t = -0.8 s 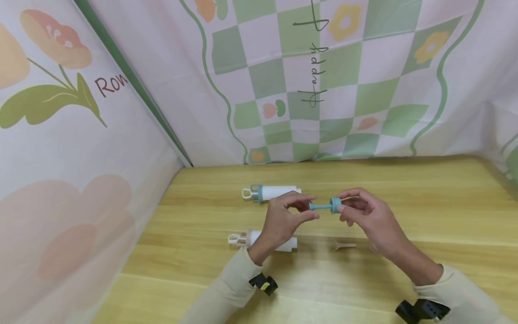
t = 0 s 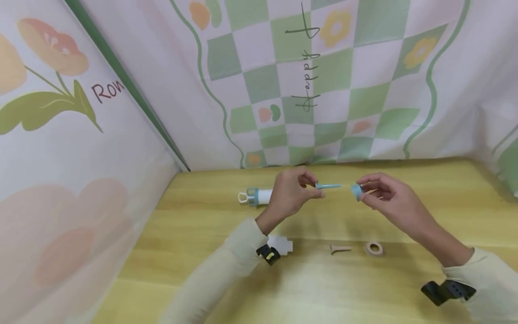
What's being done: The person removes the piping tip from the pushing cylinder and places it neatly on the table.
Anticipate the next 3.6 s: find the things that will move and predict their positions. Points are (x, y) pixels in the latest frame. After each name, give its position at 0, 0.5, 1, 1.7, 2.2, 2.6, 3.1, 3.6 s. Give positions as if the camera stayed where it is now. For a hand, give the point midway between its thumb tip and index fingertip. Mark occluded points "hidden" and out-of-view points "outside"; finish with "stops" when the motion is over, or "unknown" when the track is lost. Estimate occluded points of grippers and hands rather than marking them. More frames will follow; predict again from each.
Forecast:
blue piping tip: (327, 186) (335, 177) (342, 181) (347, 195) (345, 200) stops
blue screw ring: (357, 192) (362, 185) (367, 184) (365, 194) stops
left hand: (332, 189) (339, 180) (347, 184) (349, 197) (349, 204) (350, 203) (351, 203) (352, 196)
right hand: (369, 189) (374, 183) (375, 182) (372, 194) (372, 198) (372, 197) (377, 194) (386, 192)

